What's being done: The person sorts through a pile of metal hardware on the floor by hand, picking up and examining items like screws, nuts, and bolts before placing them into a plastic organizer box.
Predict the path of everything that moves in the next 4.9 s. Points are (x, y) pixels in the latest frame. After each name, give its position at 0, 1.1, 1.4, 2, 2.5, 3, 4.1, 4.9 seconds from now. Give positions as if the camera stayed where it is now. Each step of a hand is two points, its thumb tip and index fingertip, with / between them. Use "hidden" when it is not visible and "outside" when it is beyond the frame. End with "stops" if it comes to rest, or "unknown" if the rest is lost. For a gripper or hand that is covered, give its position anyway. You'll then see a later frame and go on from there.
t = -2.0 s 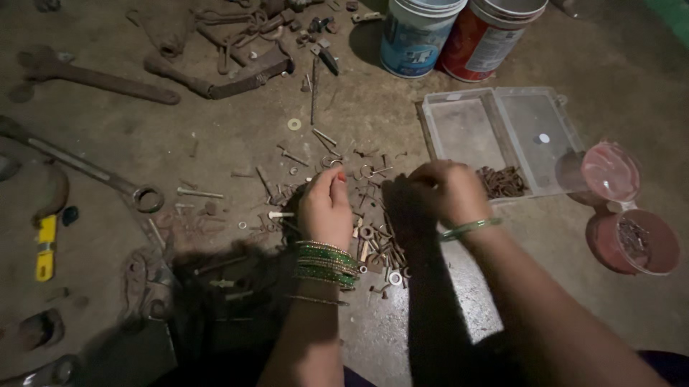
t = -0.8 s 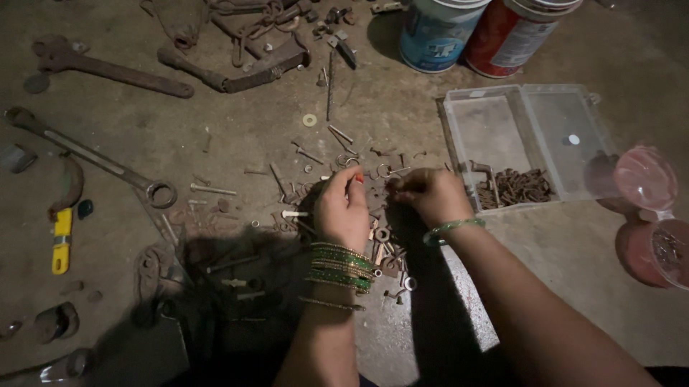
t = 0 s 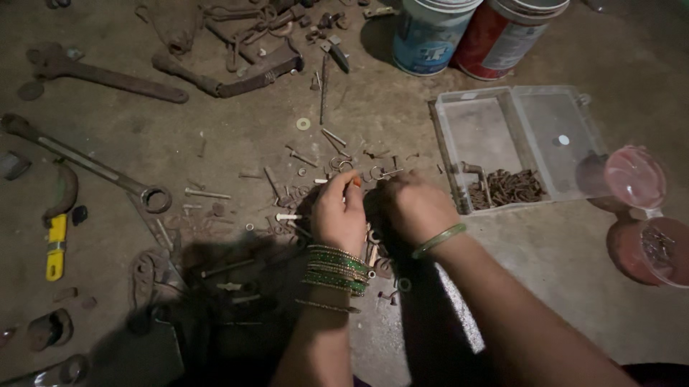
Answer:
right hand: (390, 203)/(388, 193) (484, 183)/(474, 179) (484, 183)/(472, 179) (480, 187)/(477, 181) (479, 172)/(480, 169) (405, 176)/(406, 171) (394, 191)/(389, 185) (490, 195)/(486, 187)

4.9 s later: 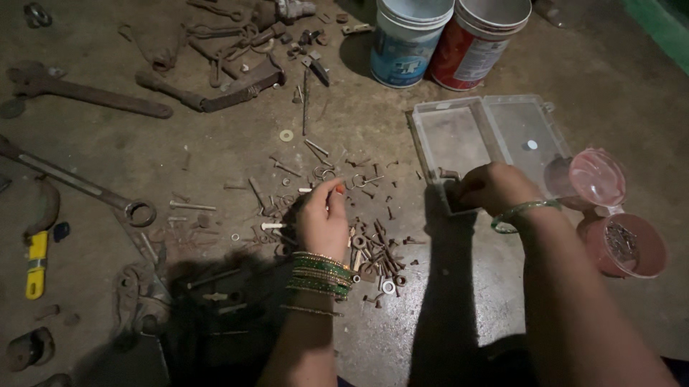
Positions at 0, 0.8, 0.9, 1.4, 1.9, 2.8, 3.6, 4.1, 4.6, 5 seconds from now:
small dark screws: hidden hidden hidden hidden hidden hidden hidden hidden (379, 225) (410, 213)
left hand: (338, 191)/(338, 178) (337, 191)/(337, 180) (338, 192)/(337, 181) (331, 192)/(332, 180) (327, 191)/(327, 179) (330, 184)/(335, 176) (366, 270)/(380, 249) (325, 220)/(341, 202) (327, 233)/(339, 221) (331, 260)/(328, 264)
right hand: (467, 200)/(463, 192) (461, 198)/(452, 188) (461, 195)/(454, 183) (404, 179)/(402, 171) (377, 188)/(380, 178) (379, 213)/(364, 210) (439, 307)/(414, 303) (402, 274)/(375, 268) (398, 232)/(381, 225) (415, 213)/(409, 213)

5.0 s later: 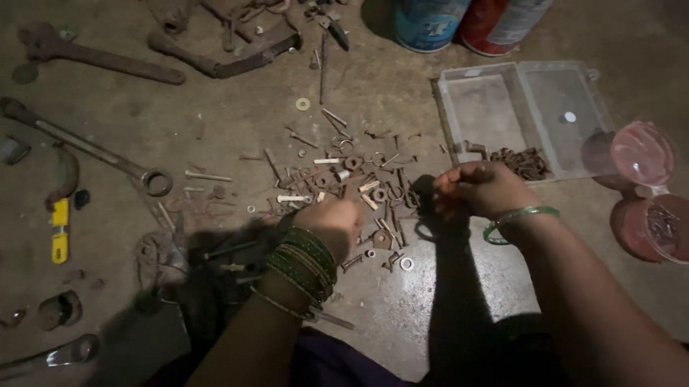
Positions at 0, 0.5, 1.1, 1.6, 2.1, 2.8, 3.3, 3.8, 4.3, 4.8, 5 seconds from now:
small dark screws: (439, 186) (428, 194) (392, 200) (499, 159) hidden hidden hidden hidden hidden hidden hidden
left hand: (353, 233)/(349, 236) (342, 231)/(341, 230) (379, 197)/(385, 199) (375, 194)/(376, 180) (370, 193)/(376, 184) (284, 201)/(296, 187) (300, 208)/(293, 203) (275, 211)/(278, 201) (274, 197)/(276, 178) (292, 181)/(281, 180) (274, 179)/(274, 177)
right hand: (445, 186)/(438, 186) (435, 200)/(429, 199) (406, 202)/(398, 201) (506, 162)/(506, 158) (500, 178)/(504, 172) (355, 234)/(320, 215) (378, 202)/(366, 193) (376, 188)/(372, 177) (335, 169)/(328, 159) (327, 182)/(329, 167) (330, 168)/(329, 161)

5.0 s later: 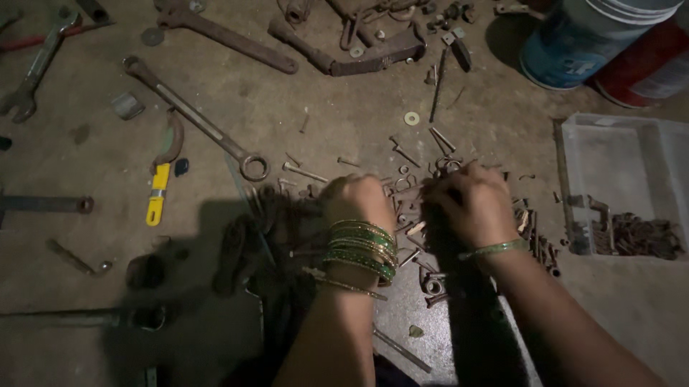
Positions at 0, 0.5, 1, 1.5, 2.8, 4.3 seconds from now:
handful of rusty screws: hidden hidden hidden hidden (358, 158) (384, 174)
left hand: (377, 195)/(375, 192) (363, 178)/(368, 176) (370, 184)/(370, 187) (367, 172)/(379, 157) (354, 166)/(358, 143) (385, 165)/(387, 161)
right hand: (435, 196)/(435, 188) (408, 180)/(401, 170) (423, 184)/(422, 176) (424, 208)/(418, 200) (404, 194)/(403, 171) (415, 209)/(410, 203)

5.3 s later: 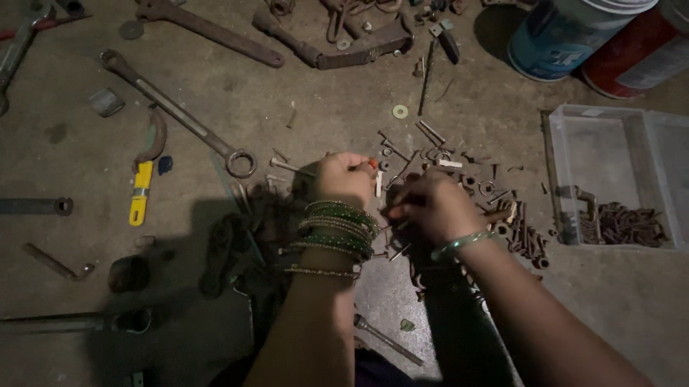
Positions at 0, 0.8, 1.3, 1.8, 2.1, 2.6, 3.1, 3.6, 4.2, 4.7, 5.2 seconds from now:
handful of rusty screws: (371, 169) (375, 172) (386, 177) (394, 178) (379, 175) (376, 176) (373, 175) (366, 171) (388, 178) (391, 177) (371, 180)
left hand: (370, 167)/(371, 166) (373, 169)/(374, 167) (380, 186)/(382, 171) (390, 176)/(395, 173) (374, 170)/(377, 163) (372, 176)/(378, 161) (373, 171)/(378, 161) (362, 166)/(364, 157) (378, 180)/(384, 171) (384, 169)/(386, 164) (366, 165)/(370, 163)
right hand: (402, 213)/(399, 200) (393, 221)/(388, 203) (404, 171)/(399, 174) (410, 170)/(417, 162) (409, 200)/(402, 193) (413, 208)/(410, 195) (389, 227)/(402, 211) (400, 217)/(398, 206) (404, 181)/(405, 172) (411, 171)/(406, 161) (397, 248)/(398, 235)

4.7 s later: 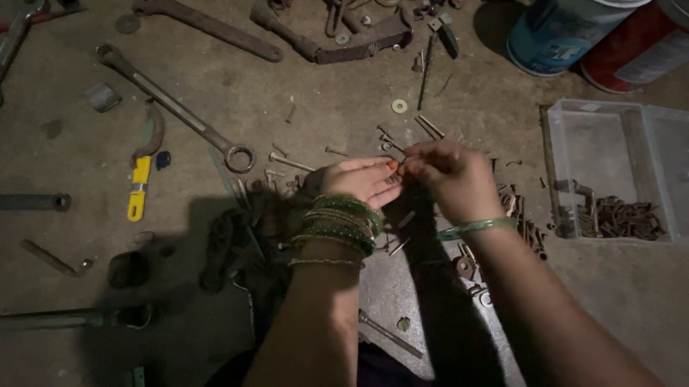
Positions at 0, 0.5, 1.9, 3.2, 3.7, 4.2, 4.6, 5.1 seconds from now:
handful of rusty screws: (392, 172) (372, 175) (361, 163) (521, 256) (555, 240) (545, 248) (543, 244) (639, 218)
left hand: (386, 164)/(387, 159) (367, 161)/(371, 158) (335, 140)/(361, 150) (523, 235)/(519, 238) (523, 202)/(541, 217) (517, 210)/(536, 205) (523, 231)/(529, 225) (525, 210)/(549, 220)
right hand: (413, 166)/(408, 156) (398, 243)/(399, 231) (386, 226)/(387, 210) (620, 245)/(604, 224) (589, 232)/(590, 220) (548, 248)/(551, 231) (550, 248)/(551, 234) (642, 243)/(637, 233)

